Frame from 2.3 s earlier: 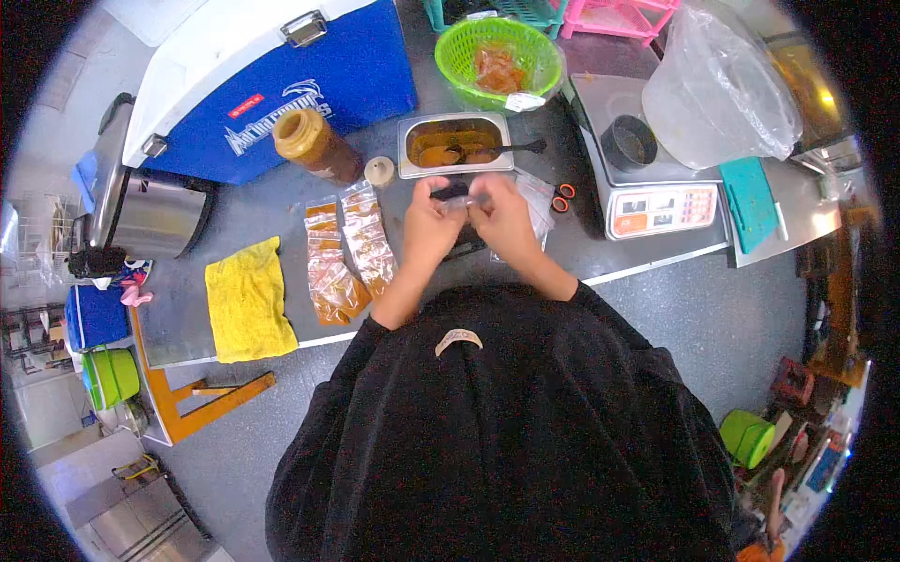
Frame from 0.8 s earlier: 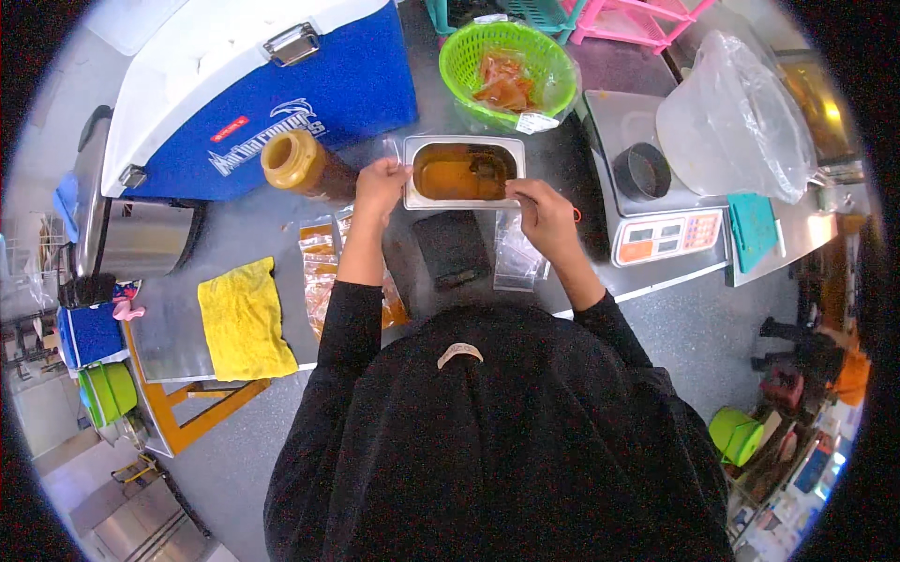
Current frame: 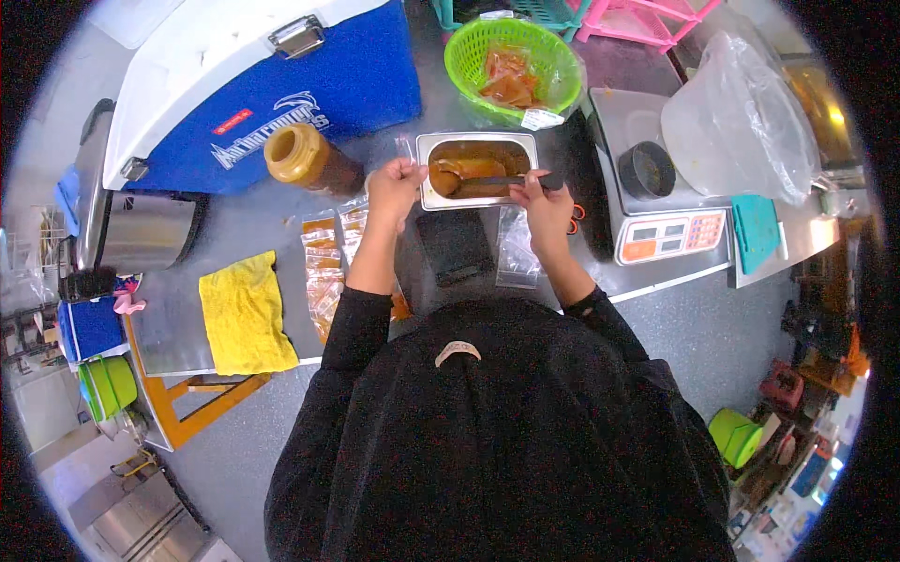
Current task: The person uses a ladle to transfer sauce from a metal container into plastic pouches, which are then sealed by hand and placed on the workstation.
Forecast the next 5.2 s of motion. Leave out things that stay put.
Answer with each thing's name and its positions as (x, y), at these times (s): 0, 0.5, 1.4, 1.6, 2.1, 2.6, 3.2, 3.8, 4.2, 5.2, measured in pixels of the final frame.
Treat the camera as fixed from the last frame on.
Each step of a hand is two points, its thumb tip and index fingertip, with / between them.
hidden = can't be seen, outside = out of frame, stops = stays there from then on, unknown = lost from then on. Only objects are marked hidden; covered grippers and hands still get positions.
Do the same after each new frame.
black ladle: (492, 180) (515, 164) (554, 142) (565, 132) (575, 130) (574, 137) (508, 174) (526, 157) (563, 128) (533, 174)
small clear zip pouch: (406, 150) (390, 147) (437, 166) (448, 162) (462, 159) (464, 153) (424, 149) (420, 150) (445, 156) (522, 126)
left hand: (423, 162)/(419, 159) (386, 153)/(385, 150) (412, 154)/(424, 153) (429, 149)/(435, 150) (442, 145)/(451, 143) (439, 139)/(452, 136) (403, 136)/(410, 133) (396, 141)/(405, 135) (421, 141)/(430, 139) (498, 105)/(508, 104)
right hand: (529, 170)/(530, 169) (565, 157)/(561, 160) (617, 143)/(613, 140) (631, 135)/(628, 133) (637, 127)/(635, 121) (633, 140)/(630, 133) (513, 176)/(515, 164) (577, 147)/(574, 150) (628, 128)/(625, 121) (536, 168)/(544, 164)

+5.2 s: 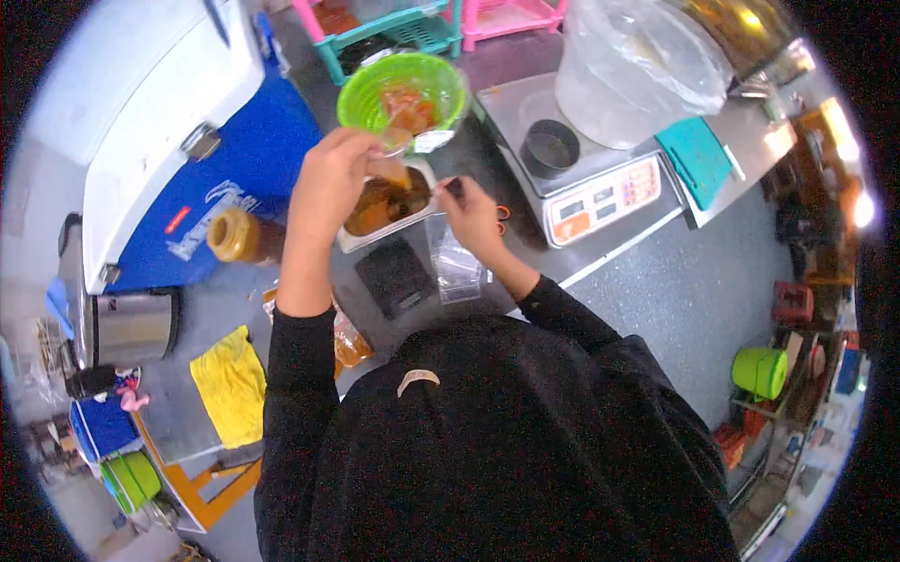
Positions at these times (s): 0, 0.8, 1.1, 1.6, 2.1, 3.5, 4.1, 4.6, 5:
black ladle: (429, 194) (413, 199) (413, 199) (413, 199) (425, 199) (424, 152) (419, 198) stops
small clear zip pouch: (391, 157) (553, 142) (554, 142) (551, 142) (428, 124) (360, 202) (358, 209) (400, 219) (398, 231)
left hand: (364, 147)/(373, 143) (543, 130)/(548, 123) (545, 129)/(551, 121) (543, 129)/(547, 125) (392, 124)/(402, 111) (331, 195)/(337, 186) (331, 216)/(337, 203) (386, 232)/(385, 228) (393, 242)/(388, 242)
right hand: (436, 187)/(445, 181) (555, 269)/(554, 252) (553, 265)/(553, 250) (552, 259)/(550, 245) (429, 205)/(436, 191) (467, 138)/(461, 133) (435, 172)/(451, 152) (413, 206)/(414, 216) (413, 214)/(407, 221)

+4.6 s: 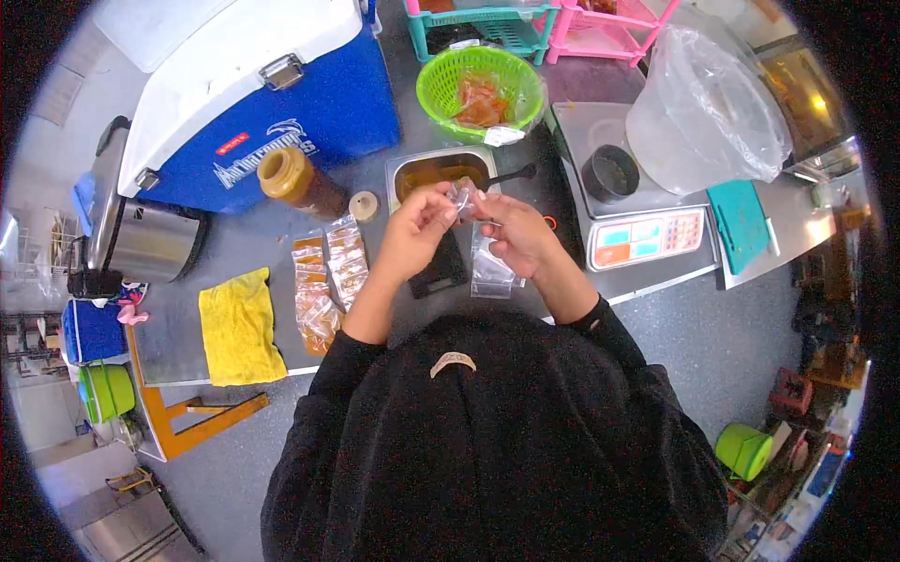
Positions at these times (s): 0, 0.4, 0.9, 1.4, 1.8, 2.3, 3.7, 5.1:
small clear zip pouch: (463, 200) (457, 210) (454, 222) (451, 228) (451, 230) (451, 239) (259, 405) (290, 318)
left hand: (446, 208)/(446, 204) (450, 220)/(445, 218) (440, 212)/(436, 202) (440, 223)/(426, 204) (435, 223)/(428, 210) (445, 227)/(437, 206) (277, 374)/(256, 377) (280, 299)/(283, 291)
right hand: (480, 190)/(477, 200) (476, 198)/(468, 204) (470, 207)/(460, 209) (467, 214)/(459, 219) (469, 212)/(461, 220) (463, 220)/(461, 216) (272, 398)/(253, 393) (314, 280)/(311, 246)

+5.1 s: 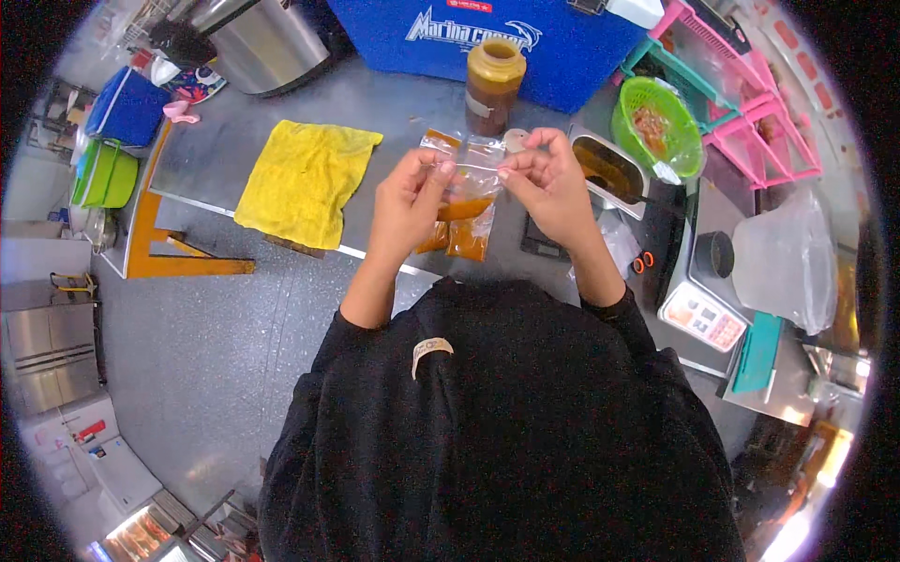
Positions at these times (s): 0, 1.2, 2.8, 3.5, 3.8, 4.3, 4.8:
small clear zip pouch: (470, 187) (485, 253) (475, 245) (467, 239) stops
small clear zip pouch: hidden hidden hidden (619, 251) (621, 232) (632, 237) (617, 226)
left hand: (445, 163)/(449, 159) (472, 239)/(467, 225) (464, 222)/(462, 213) (542, 220)/(537, 203) (615, 233)/(610, 225) (623, 238)/(619, 237) (617, 236)/(613, 235)
right hand: (503, 170)/(522, 139) (505, 250)/(520, 234) (493, 240)/(499, 218) (615, 254)/(619, 247) (632, 244)/(636, 236) (640, 238)/(653, 235) (627, 235)/(632, 223)

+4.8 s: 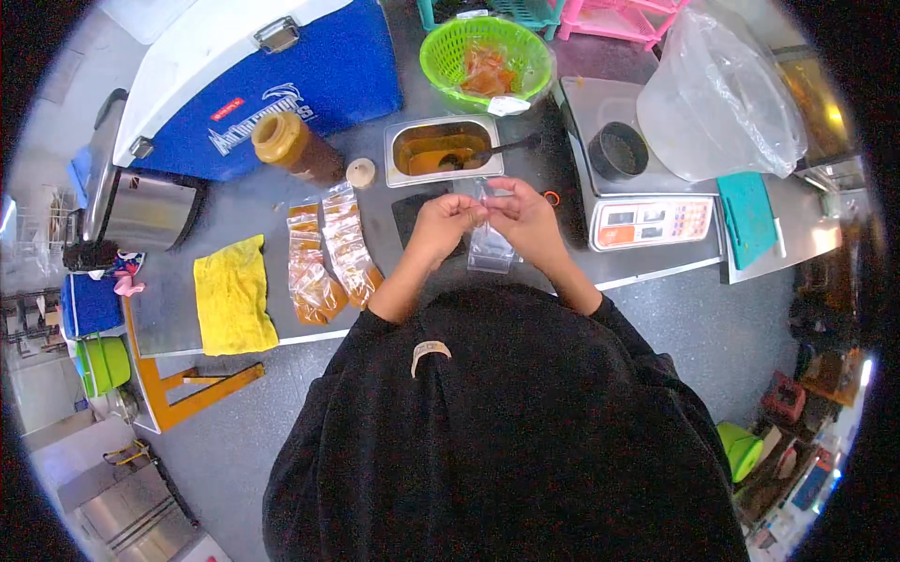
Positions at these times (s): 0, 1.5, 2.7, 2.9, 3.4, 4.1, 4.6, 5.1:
black ladle: (489, 152) (489, 152) (489, 152) (489, 152) (489, 152) (479, 155) (499, 167) (493, 170)
metal sauce container: (443, 150) (443, 150) (443, 150) (443, 150) (443, 150) (444, 154) (470, 163) (472, 161)
small clear zip pouch: (475, 198) (475, 192) (477, 199) (463, 207) (459, 219) (389, 141) (406, 135) (409, 136)
left hand: (483, 207)/(481, 207) (468, 189)/(466, 188) (467, 196)/(469, 181) (462, 205)/(447, 184) (455, 235)/(456, 232) (382, 146)/(380, 153) (419, 151)/(417, 150) (422, 150)/(416, 149)
right hand: (485, 204)/(489, 186) (490, 197)/(484, 190) (476, 200)/(479, 195) (478, 204)/(482, 201) (474, 219)/(467, 216) (499, 144)/(507, 135) (518, 180)/(514, 168) (526, 158)/(529, 156)

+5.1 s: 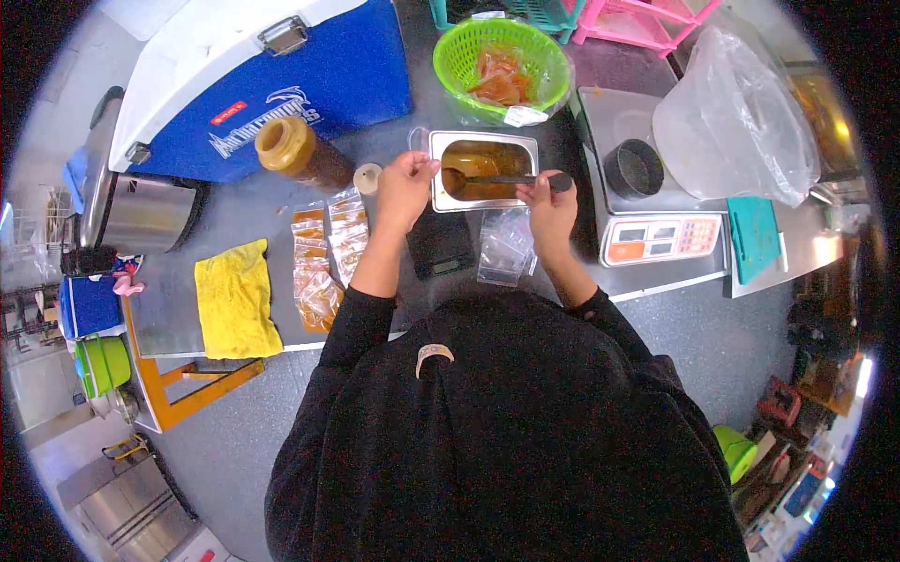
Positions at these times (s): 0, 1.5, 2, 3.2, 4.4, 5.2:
black ladle: (505, 180) (532, 147) (556, 123) (558, 121) (507, 149) (521, 119)
metal sauce container: (484, 170) (462, 158) stops
small clear zip pouch: (419, 143) (417, 149) (437, 151) (446, 144) (405, 133) (435, 131)
left hand: (433, 159)/(426, 157) (391, 140)/(399, 135) (418, 138)/(423, 141) (423, 133)/(433, 131) (377, 129)/(391, 123) (407, 126)/(423, 120)
right hand: (541, 171)/(544, 169) (586, 149)/(584, 148) (622, 128)/(621, 124) (622, 131)/(621, 127) (555, 136)/(554, 138) (579, 130)/(587, 121)

